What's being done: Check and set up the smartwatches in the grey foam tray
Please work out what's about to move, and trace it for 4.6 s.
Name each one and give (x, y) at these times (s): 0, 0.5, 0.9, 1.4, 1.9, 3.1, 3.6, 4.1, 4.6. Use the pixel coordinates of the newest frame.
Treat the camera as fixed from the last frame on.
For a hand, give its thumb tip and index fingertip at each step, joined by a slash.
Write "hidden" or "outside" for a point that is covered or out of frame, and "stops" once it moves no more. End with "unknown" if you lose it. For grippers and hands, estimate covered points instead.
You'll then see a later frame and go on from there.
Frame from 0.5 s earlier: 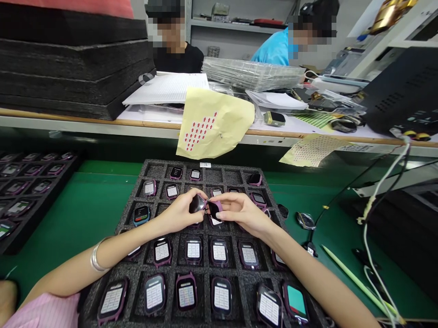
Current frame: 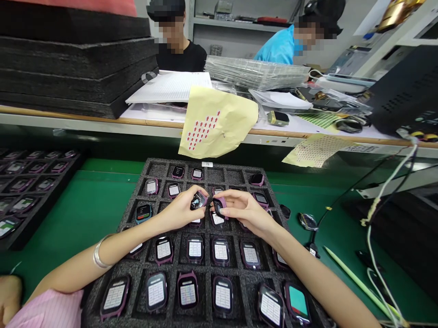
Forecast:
right hand: (221, 211)/(215, 196) (223, 208)/(219, 193) (221, 206)/(217, 193) (225, 208)/(222, 193) (223, 195)/(214, 188) (220, 212)/(211, 195) (222, 216)/(215, 198) stops

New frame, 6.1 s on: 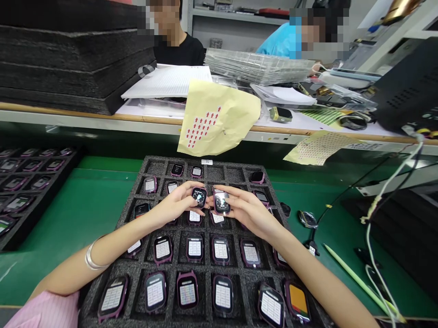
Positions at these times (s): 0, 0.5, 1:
left hand: (199, 201)/(206, 186) (200, 204)/(207, 188) (209, 200)/(209, 192)

